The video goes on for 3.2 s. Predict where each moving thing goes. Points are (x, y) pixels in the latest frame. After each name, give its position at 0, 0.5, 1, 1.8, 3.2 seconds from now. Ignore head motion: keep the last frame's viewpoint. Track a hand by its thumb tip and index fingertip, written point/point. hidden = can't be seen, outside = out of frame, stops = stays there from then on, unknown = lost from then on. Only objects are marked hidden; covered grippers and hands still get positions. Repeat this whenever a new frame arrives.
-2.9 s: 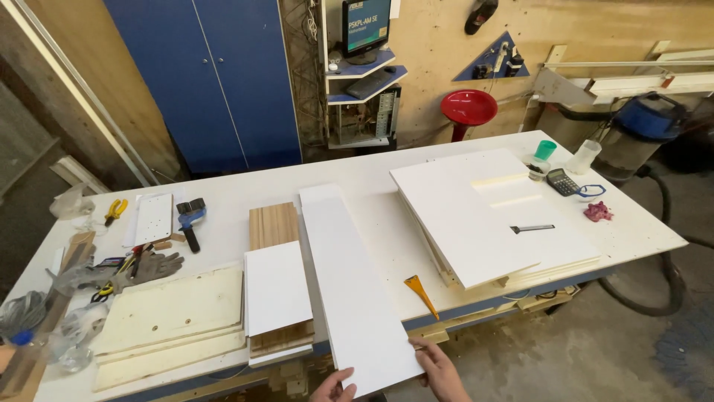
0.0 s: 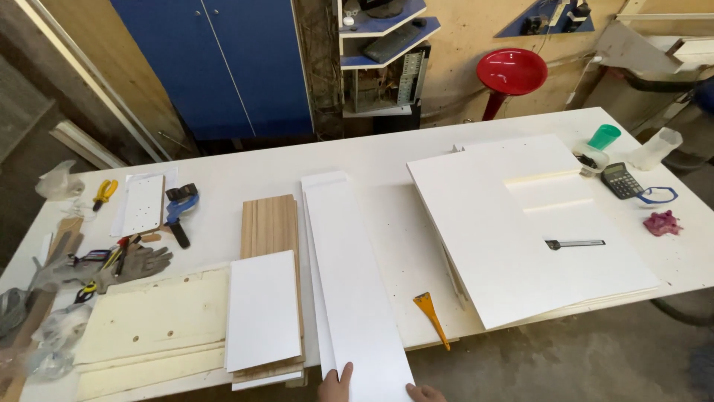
long white board: (357, 290) (353, 295) (353, 293) (349, 292) (352, 276)
orange scraper tool: (431, 316) (429, 311) outside (413, 385) (355, 197)
left hand: (343, 360)/(343, 385) (356, 373)/(349, 366) (355, 371)/(355, 320) (354, 370)/(354, 319) (348, 342)/(354, 318)
right hand: (408, 376)/(410, 389) (427, 322)/(445, 306) outside (407, 393)/(418, 377) (357, 197)/(359, 193)

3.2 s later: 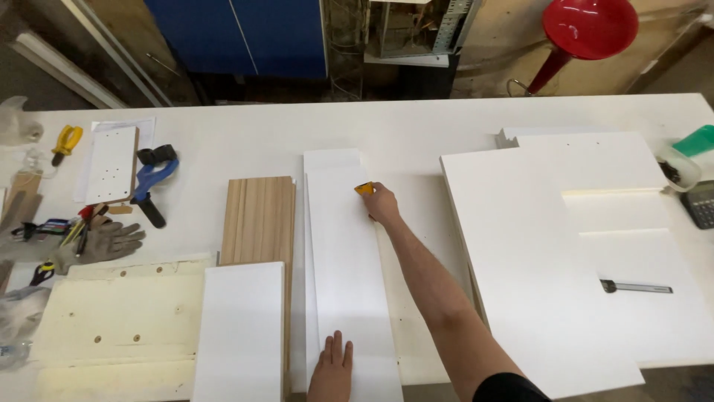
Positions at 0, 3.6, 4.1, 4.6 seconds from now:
long white board: (351, 285) outside outside (337, 338)

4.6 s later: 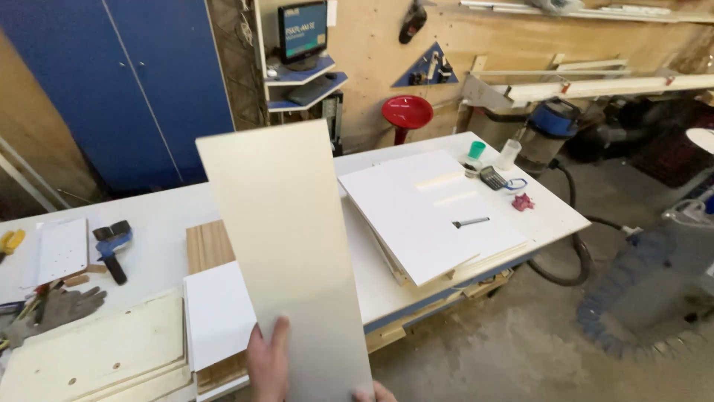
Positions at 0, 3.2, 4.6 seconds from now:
long white board: (296, 274) (412, 221) (412, 221)
orange scraper tool: hidden (312, 224) (348, 355)

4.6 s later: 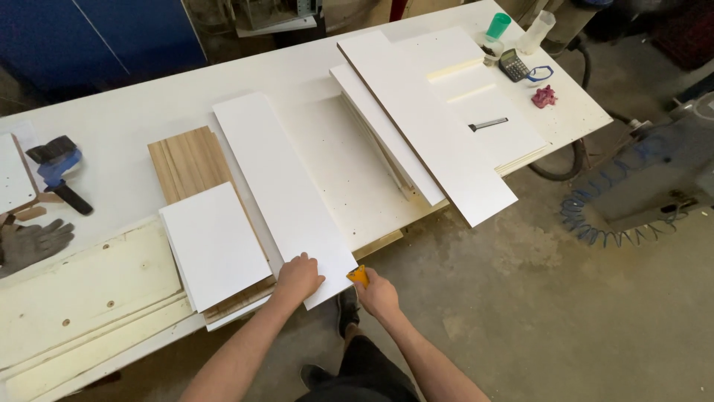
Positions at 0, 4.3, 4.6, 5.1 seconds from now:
long white board: (284, 195) (309, 215) (322, 209) (291, 117)
orange scraper tool: (359, 277) (375, 204) stops
left hand: (322, 278)/(313, 270) (313, 308)/(309, 290) (314, 279)/(315, 263) (264, 107)/(241, 114)
right hand: (355, 283)/(366, 271) (373, 261)/(375, 242) (397, 233)/(379, 231) (335, 105)/(333, 93)

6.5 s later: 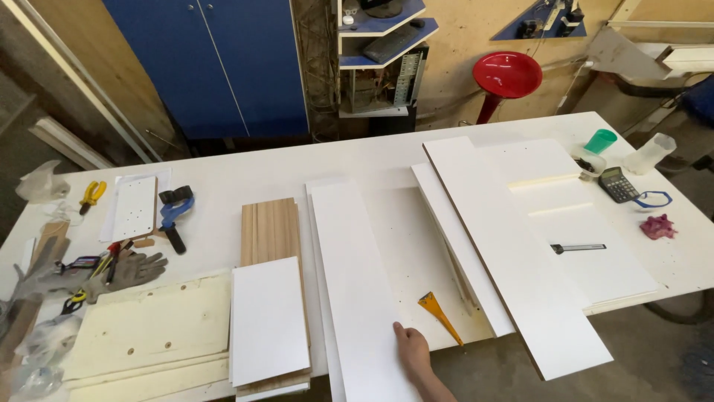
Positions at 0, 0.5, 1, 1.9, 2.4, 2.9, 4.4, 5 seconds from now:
long white board: (359, 296) hidden hidden (348, 291) (353, 295) (353, 293) (348, 275) (354, 283)
orange scraper tool: (438, 314) (432, 309) (429, 378) outside (396, 349) (380, 276) (374, 192) (395, 334)
right hand: (399, 324)/(397, 343) (429, 313)/(443, 301) (430, 380)/(435, 371) outside (394, 356)/(403, 347) (381, 281)/(384, 278) (374, 202)/(380, 189) (398, 345)/(400, 317)

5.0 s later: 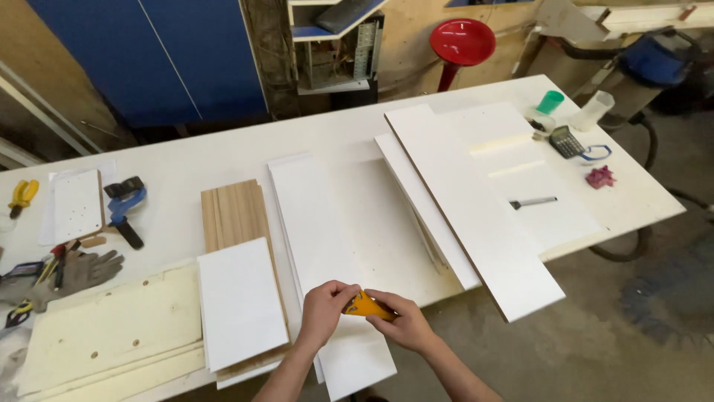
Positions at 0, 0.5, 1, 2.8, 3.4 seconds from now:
orange scraper tool: (366, 306) (417, 399) (401, 388) (348, 156) (355, 163)
left hand: (355, 286)/(355, 298) outside outside unknown
right hand: (371, 316)/(370, 290) outside/(421, 387) (396, 391)/(407, 374) (347, 160)/(352, 160) (341, 222)/(344, 222)

